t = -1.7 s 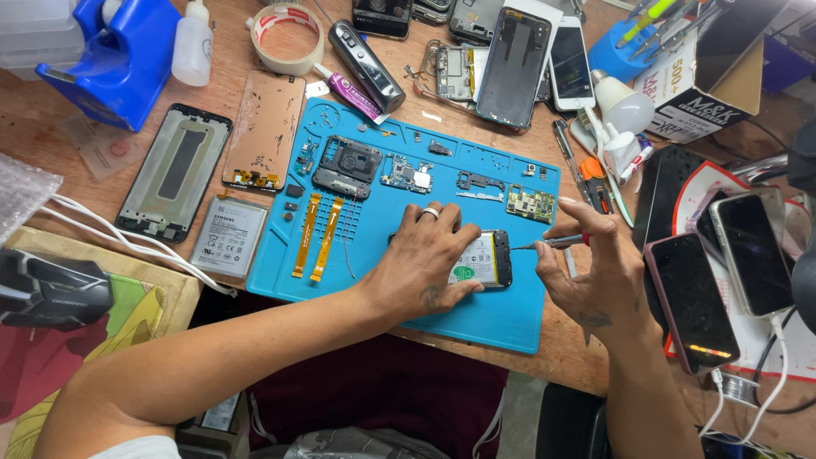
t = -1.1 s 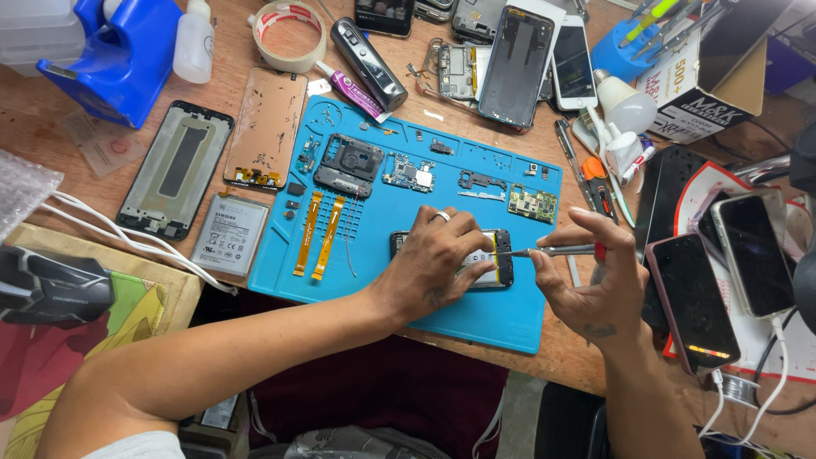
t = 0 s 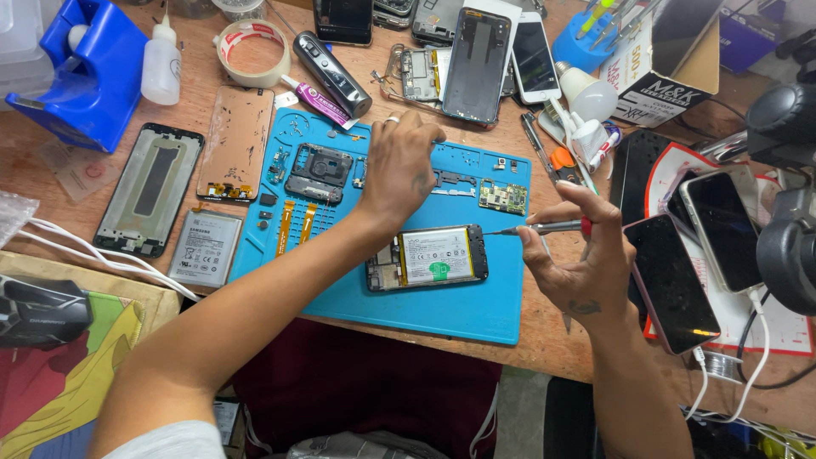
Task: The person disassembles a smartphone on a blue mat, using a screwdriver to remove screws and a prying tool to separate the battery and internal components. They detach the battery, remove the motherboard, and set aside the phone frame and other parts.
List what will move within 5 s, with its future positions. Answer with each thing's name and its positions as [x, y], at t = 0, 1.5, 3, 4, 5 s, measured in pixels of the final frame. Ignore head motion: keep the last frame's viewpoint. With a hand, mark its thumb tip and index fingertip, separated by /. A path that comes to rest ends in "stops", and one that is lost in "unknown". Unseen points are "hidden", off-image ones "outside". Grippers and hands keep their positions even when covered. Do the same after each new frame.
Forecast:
silver screwdriver with red cap: [546, 228] [517, 233] stops
left hand: [422, 143]/[440, 135] [448, 285]/[442, 227] stops
right hand: [520, 230]/[564, 189] [494, 230]/[512, 202] [496, 240]/[506, 211] [502, 248]/[513, 211] [502, 243]/[513, 200]

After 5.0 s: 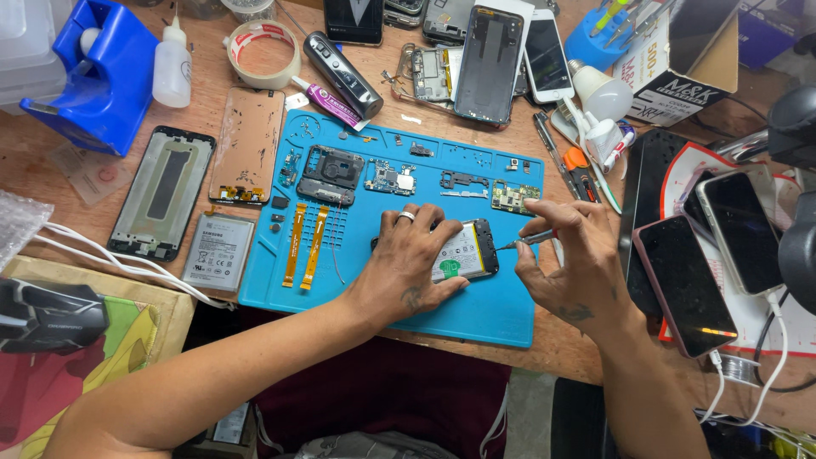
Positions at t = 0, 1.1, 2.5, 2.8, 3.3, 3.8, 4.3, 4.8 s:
silver screwdriver with red cap: [535, 238] [537, 240] [526, 246] [523, 253] [526, 262] stops
left hand: [462, 288]/[459, 229] [468, 250]/[464, 247] [457, 293]/[457, 234] stops
right hand: [516, 248]/[529, 206] [517, 246]/[551, 207] [508, 251]/[513, 210] [506, 257]/[508, 219] [492, 265]/[516, 254] [499, 273]/[514, 253] [497, 272]/[517, 258] [497, 268]/[518, 248]

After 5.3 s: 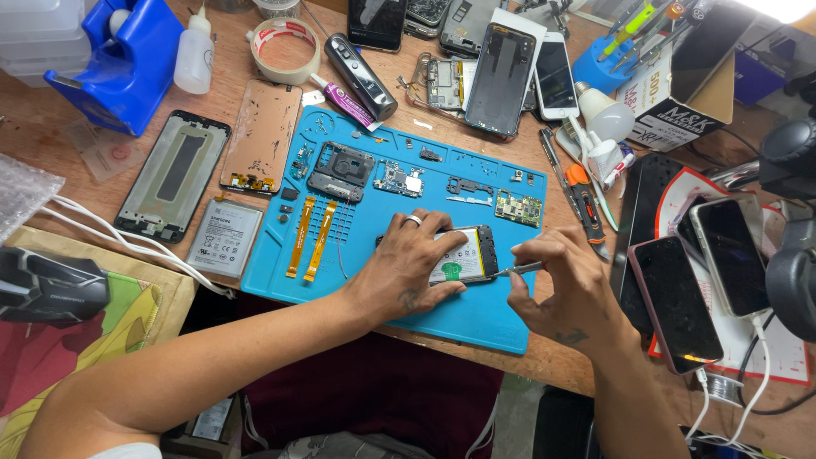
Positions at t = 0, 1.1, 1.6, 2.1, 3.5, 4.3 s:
silver screwdriver with red cap: [529, 266] [537, 259] [542, 258] [546, 259] stops
left hand: [463, 294]/[463, 240] [461, 292]/[465, 242] [465, 292]/[466, 239] [486, 279]/[482, 272] [480, 291]/[476, 231] [470, 289]/[471, 234]
right hand: [510, 278]/[525, 254] [503, 265]/[529, 223] [525, 263]/[543, 221] [528, 262]/[558, 224] [526, 258]/[542, 233] [514, 259]/[536, 255]

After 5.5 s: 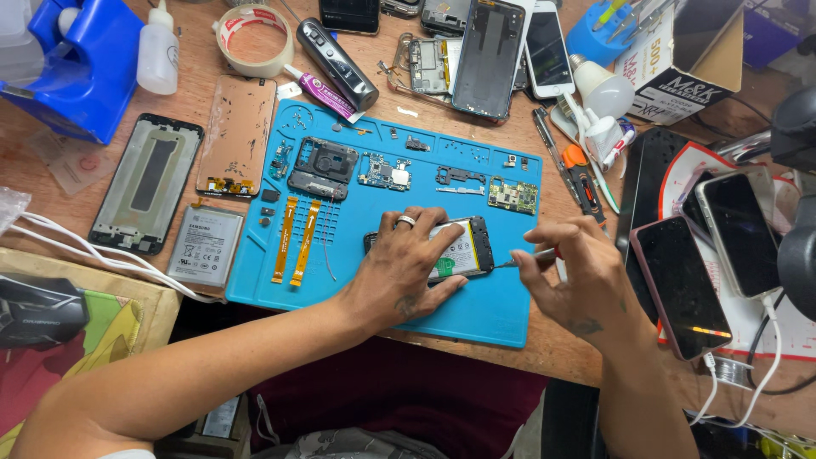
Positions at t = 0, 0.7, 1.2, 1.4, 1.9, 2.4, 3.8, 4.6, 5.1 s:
opened smartphone with white battery: [431, 251] [430, 252] [431, 250] [430, 250] [429, 249] [428, 255] [428, 252] [428, 264] [426, 268]
silver screwdriver with red cap: [534, 258] [535, 253] [541, 250] [544, 249] [533, 256] [551, 246] [518, 245] [505, 250] [502, 249]
left hand: [460, 285]/[458, 230] [459, 287]/[456, 231] [460, 285]/[458, 230] [460, 285]/[458, 230] [474, 278]/[470, 265] [445, 183]/[454, 187] [451, 286]/[458, 219] [457, 293]/[449, 231] [457, 293]/[444, 235]
right hand: [511, 257]/[529, 231] [505, 264]/[538, 222] [522, 253]/[544, 219] [524, 253]/[552, 222] [509, 261]/[540, 230] [528, 248]/[567, 221] [496, 246]/[503, 230] [477, 252]/[489, 249] [472, 252]/[485, 243]

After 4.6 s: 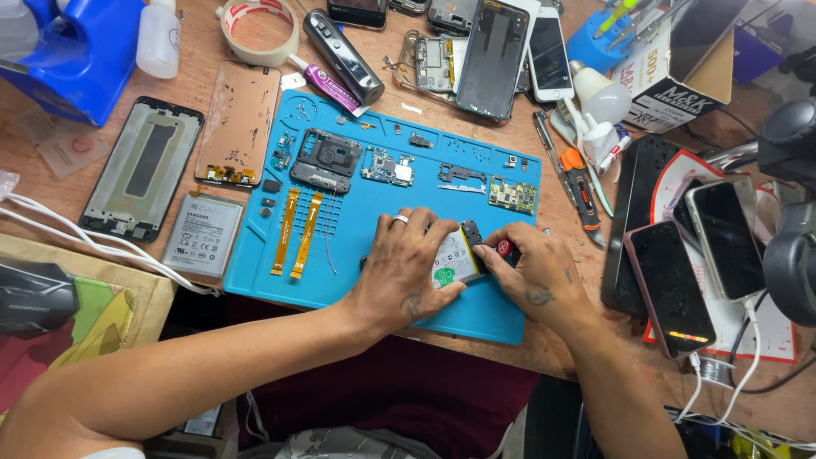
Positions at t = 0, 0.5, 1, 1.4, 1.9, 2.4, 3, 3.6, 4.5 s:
silver screwdriver with red cap: [507, 250] [501, 248] [515, 244] [507, 240] [502, 243] [480, 247] [466, 232] [453, 224] [511, 231]
right hand: [479, 251]/[491, 249] [474, 250]/[487, 242] [492, 254]/[493, 253] [486, 249]/[486, 248] [472, 249]/[482, 246] [456, 256]/[475, 253] [459, 235]/[470, 216] [456, 236]/[475, 229] [460, 246]/[467, 230]

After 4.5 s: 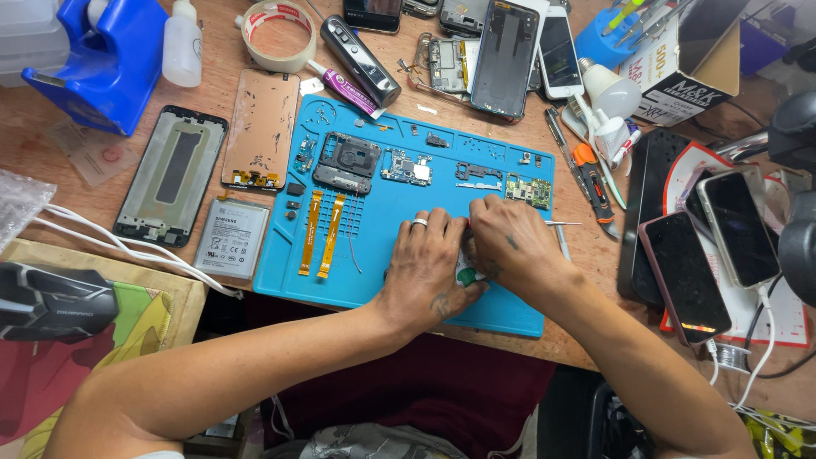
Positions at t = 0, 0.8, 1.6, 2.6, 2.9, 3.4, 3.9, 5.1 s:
silver screwdriver with red cap: [543, 223] [580, 224] [603, 232] stops
left hand: [482, 289]/[462, 233] [480, 290]/[467, 229] [483, 290]/[467, 230] [484, 290]/[466, 235] [483, 292]/[465, 235] [477, 292]/[470, 232] [467, 297]/[479, 232] [478, 304]/[492, 235]
right hand: [480, 242]/[487, 226] [561, 226]/[562, 198] [494, 258]/[508, 240] [488, 248]/[508, 249] [488, 248]/[506, 251] [518, 248]/[523, 244] [509, 264]/[508, 260] [523, 266]/[514, 243]

